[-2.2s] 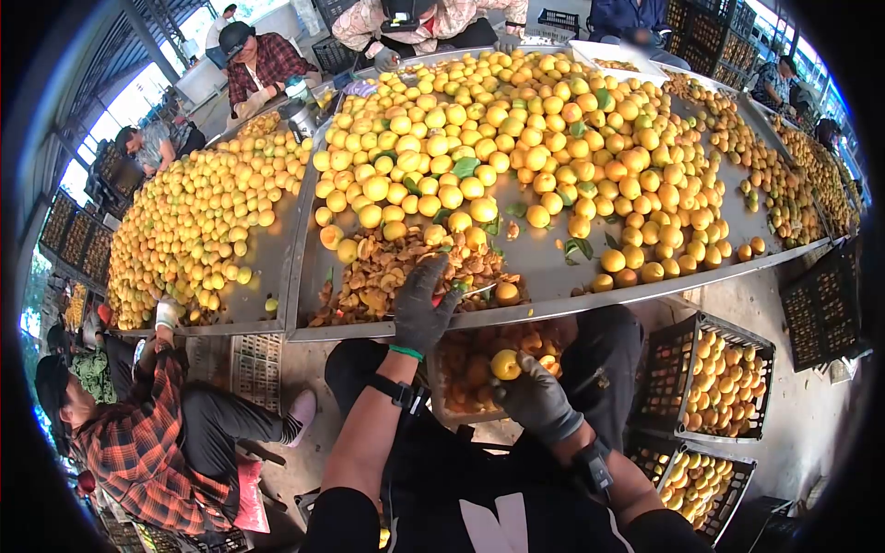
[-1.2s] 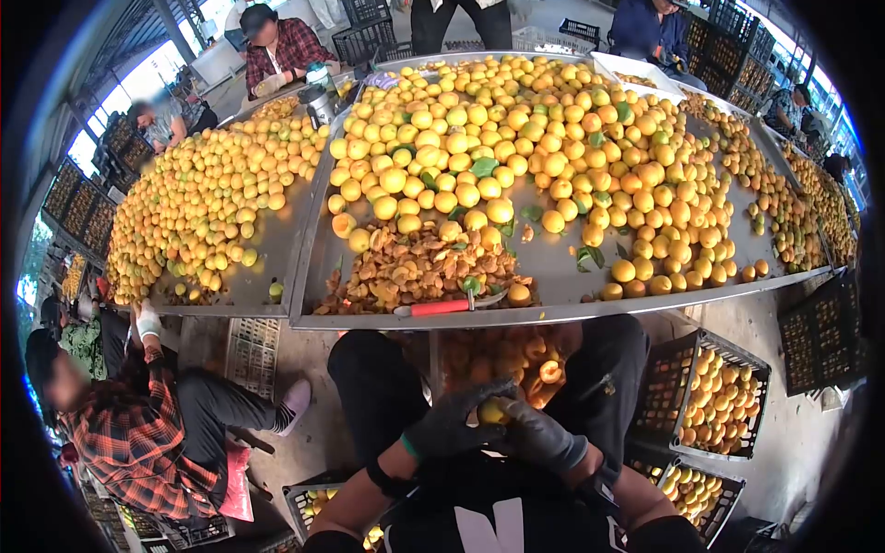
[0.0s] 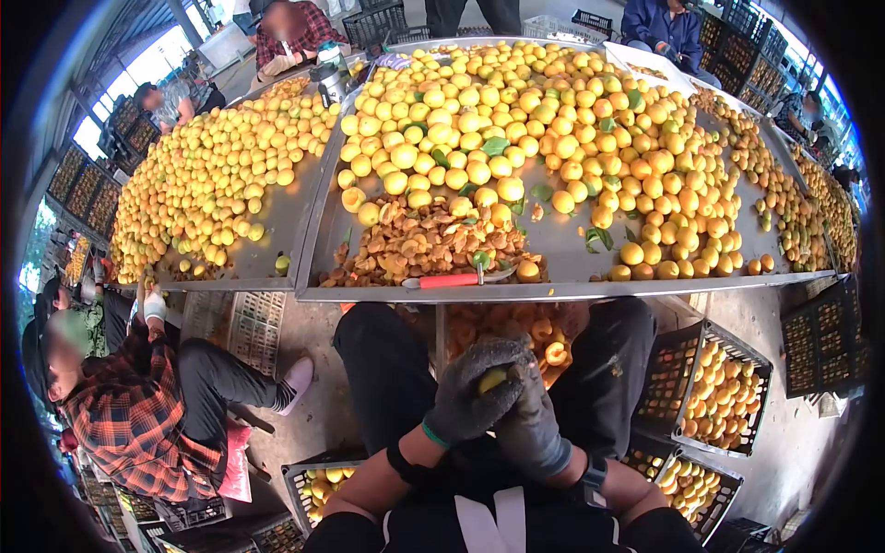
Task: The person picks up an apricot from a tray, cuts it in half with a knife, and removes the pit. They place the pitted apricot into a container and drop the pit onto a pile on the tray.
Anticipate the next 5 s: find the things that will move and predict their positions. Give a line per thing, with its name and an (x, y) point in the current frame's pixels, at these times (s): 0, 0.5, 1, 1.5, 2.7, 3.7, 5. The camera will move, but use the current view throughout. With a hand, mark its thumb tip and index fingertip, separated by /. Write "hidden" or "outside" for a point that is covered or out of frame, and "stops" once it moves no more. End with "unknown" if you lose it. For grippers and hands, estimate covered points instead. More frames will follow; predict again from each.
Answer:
yellow apricot: (494, 380) (516, 375) (495, 370) (513, 370) (531, 381) (503, 355) (502, 371)
left hand: (521, 382)/(520, 350) (513, 347)/(522, 331) (504, 388)/(504, 342) (504, 366)/(513, 347) (498, 327)/(496, 318) (496, 322)/(510, 299) (508, 349)/(517, 331)
right hand: (492, 394)/(502, 363) (502, 379)/(521, 344) (514, 362)/(504, 356) (504, 377)/(507, 355) (519, 375)/(518, 371) (495, 370)/(497, 338) (506, 376)/(494, 358)

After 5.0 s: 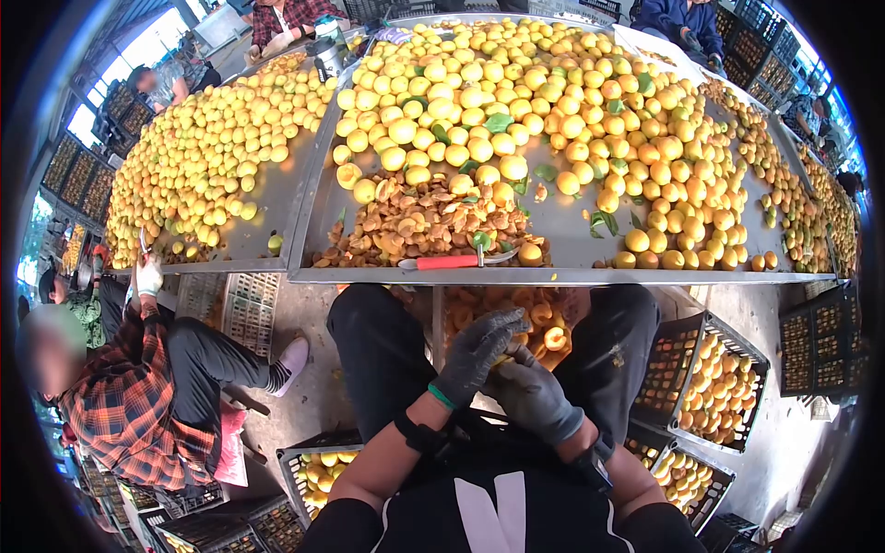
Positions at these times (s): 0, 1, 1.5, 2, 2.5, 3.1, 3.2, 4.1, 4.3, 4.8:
red-handled curved knife: (456, 261) (456, 261) (466, 261) (456, 239) (506, 356) (459, 331) (455, 332) (422, 356) (422, 359) (421, 339)
yellow apricot: (502, 359) (519, 354) (538, 346) (528, 330) (530, 338) (497, 395) (499, 400) (499, 392) (497, 394) (495, 400)
left hand: (508, 337)/(518, 318) (491, 312)/(488, 277) (460, 273)/(458, 251) (458, 265)/(444, 249) (519, 373)/(519, 336) (479, 313)/(479, 305) (478, 321)/(478, 307) (454, 343)/(453, 332) (452, 345)/(450, 335) (444, 320)/(449, 319)
right hand: (505, 365)/(494, 346) (530, 346)/(510, 340) (545, 334)/(531, 325) (535, 312)/(516, 301) (526, 334)/(518, 321) (509, 375)/(477, 368) (510, 379)/(477, 370) (501, 401)/(490, 364) (490, 409)/(484, 367) (492, 424)/(482, 376)

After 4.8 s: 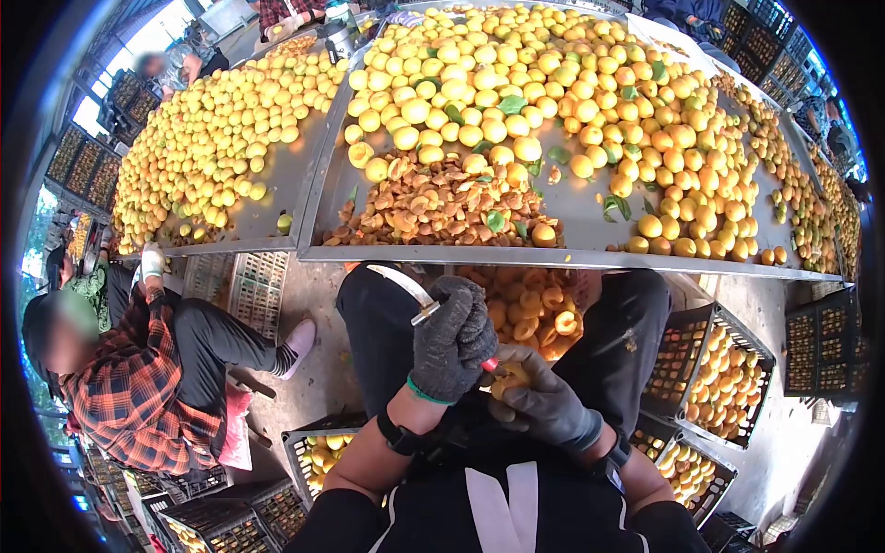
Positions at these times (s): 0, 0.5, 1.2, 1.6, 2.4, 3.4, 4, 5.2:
red-handled curved knife: (436, 315) (445, 317) (457, 314) (430, 299) (427, 309) (462, 316) (456, 313) (502, 312)
yellow apricot: (509, 380) (514, 397) (512, 392) (524, 365) (521, 345) (489, 357) (492, 347) (526, 331)
left hand: (460, 295)/(465, 295) (468, 292)/(477, 296) (482, 287)/(491, 293) (438, 266)/(448, 273) (457, 289)/(459, 290) (478, 299)/(474, 300) (474, 295)/(470, 294) (509, 313)/(505, 303)
right hand: (506, 405)/(496, 355) (509, 419)/(504, 381) (493, 412)/(499, 388) (529, 378)/(512, 345) (522, 351)/(516, 325) (486, 368)/(485, 335) (497, 356)/(483, 334) (520, 333)/(517, 327)

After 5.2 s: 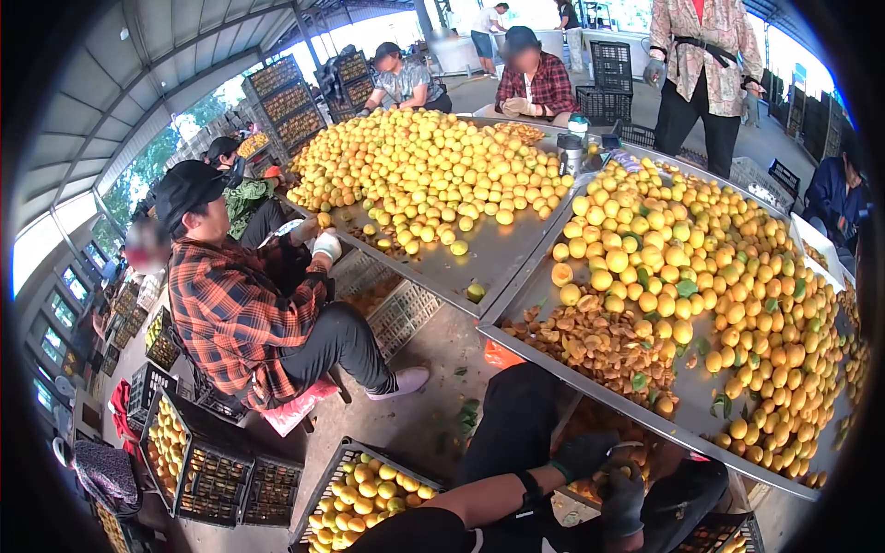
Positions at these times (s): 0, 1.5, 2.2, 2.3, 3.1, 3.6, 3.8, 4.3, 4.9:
red-handled curved knife: (608, 451) (570, 406) (579, 413) (577, 412) (585, 419) (583, 421) (584, 422) (589, 427) (590, 435)
large yellow apricot: (682, 330) (682, 330) (682, 330) (680, 330) (701, 393) (691, 387) (693, 392) (706, 397) (719, 408)
left hand: (611, 454)/(612, 445) (591, 404)/(589, 407) (594, 420)/(594, 417) (592, 418)/(594, 415) (602, 424)/(597, 423) (600, 426)/(599, 423) (599, 428)/(600, 425) (604, 439)/(603, 436) (603, 446)/(597, 448)
right hand: (613, 471)/(613, 466) (730, 390)/(745, 377) (685, 337)/(692, 317) (676, 340)/(683, 317) (685, 391)/(703, 382) (673, 389)/(690, 374) (702, 387)/(693, 377) (700, 400)/(712, 387) (749, 412)/(756, 401)

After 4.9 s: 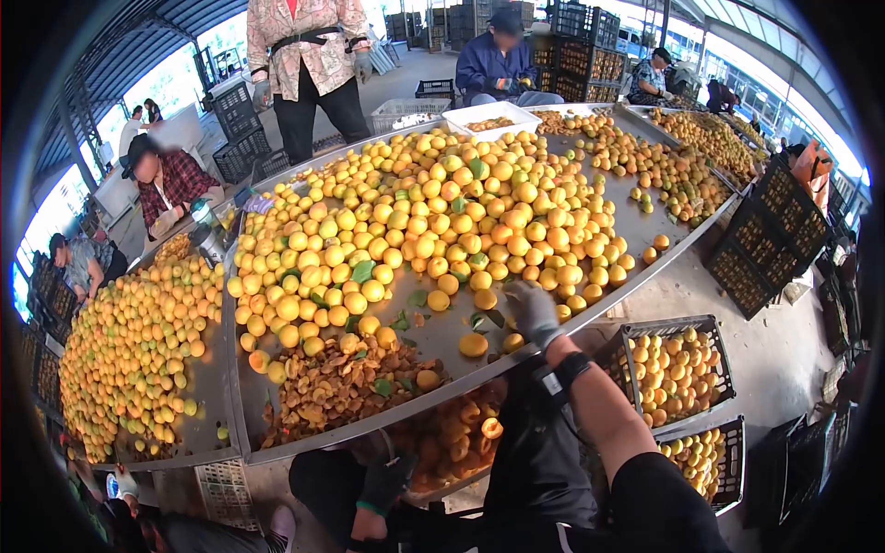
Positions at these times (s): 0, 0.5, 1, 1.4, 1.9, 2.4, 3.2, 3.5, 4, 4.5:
red-handled curved knife: (391, 460) (394, 462) (422, 471) (424, 479) (434, 494) (443, 495) (434, 486) (432, 483) (355, 470) (434, 494)
orange-yellow apricot: hidden (542, 278) (437, 461) (451, 461) (457, 492) (455, 495) (451, 491) (445, 494) (453, 472) (459, 475)
left hand: (411, 456)/(410, 462) (411, 466)/(409, 466) (427, 472)/(412, 462) (429, 498)/(432, 487) (438, 505)/(423, 495) (434, 508)/(437, 497) (450, 509)/(435, 486) (446, 504)/(433, 485) (370, 485)/(381, 466) (439, 504)/(423, 483)
right hand: (509, 304)/(507, 290) (530, 295)/(541, 266) (429, 463)/(416, 454) (454, 464)/(435, 445) (450, 518)/(438, 485) (445, 514)/(441, 492) (445, 501)/(444, 481) (437, 499)/(435, 487) (449, 488)/(442, 459) (463, 493)/(449, 468)

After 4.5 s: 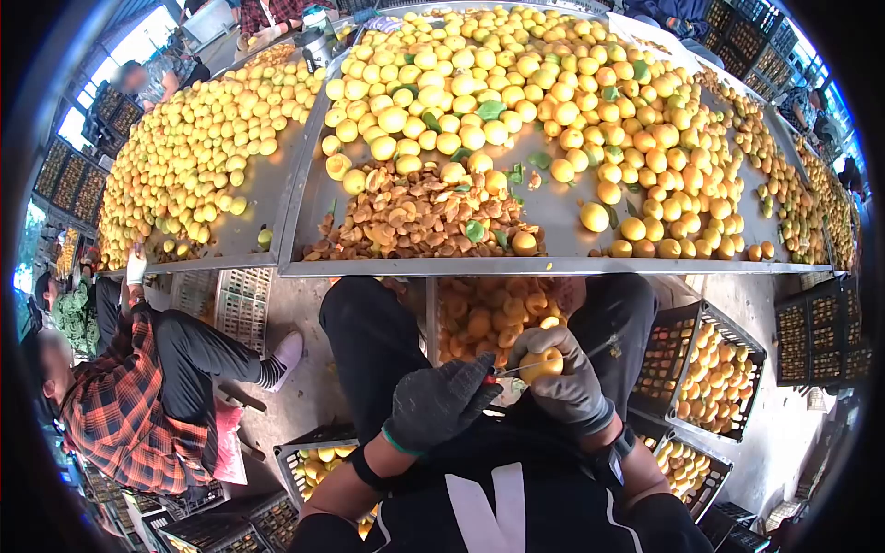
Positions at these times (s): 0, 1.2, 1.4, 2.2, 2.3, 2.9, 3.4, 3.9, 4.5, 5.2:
red-handled curved knife: (494, 376) (485, 377) (485, 375) (492, 389) (494, 390) (481, 386) (486, 384) (476, 376) (475, 367) (472, 359)
orange-yellow apricot: (541, 365) (529, 369) (530, 368) (536, 367) (535, 366) (524, 370) (518, 372) (516, 357) (517, 351) (520, 345)
left hand: (492, 391)/(488, 357) (476, 389)/(470, 370) (474, 383)/(472, 367) (501, 401)/(492, 372) (508, 415)/(507, 393) (490, 398)/(478, 376) (475, 394)/(478, 371) (485, 390)/(472, 374) (478, 382)/(468, 360) (472, 378)/(466, 351)
right hand: (536, 389)/(532, 351) (500, 380)/(516, 349) (501, 375)/(516, 352) (515, 373)/(520, 359) (516, 370)/(518, 356) (501, 394)/(513, 355) (494, 393)/(511, 362) (506, 380)/(505, 334) (500, 370)/(513, 332) (496, 366)/(514, 325)

